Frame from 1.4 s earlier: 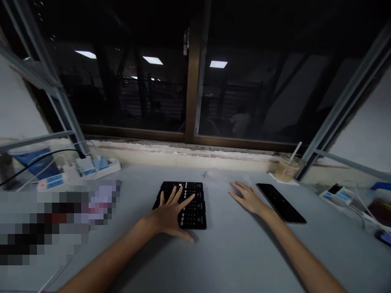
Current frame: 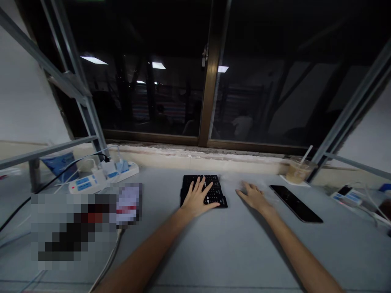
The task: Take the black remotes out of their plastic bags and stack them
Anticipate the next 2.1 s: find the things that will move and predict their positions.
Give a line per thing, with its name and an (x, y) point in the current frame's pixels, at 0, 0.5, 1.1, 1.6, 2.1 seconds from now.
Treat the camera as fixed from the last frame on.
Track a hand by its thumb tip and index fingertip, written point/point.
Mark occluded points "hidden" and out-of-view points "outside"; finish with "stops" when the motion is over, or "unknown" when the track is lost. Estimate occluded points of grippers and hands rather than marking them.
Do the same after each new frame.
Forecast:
right hand: (238, 190)/(242, 183) (238, 187)/(238, 180) (235, 192)/(234, 185) (236, 187)/(235, 182) unknown

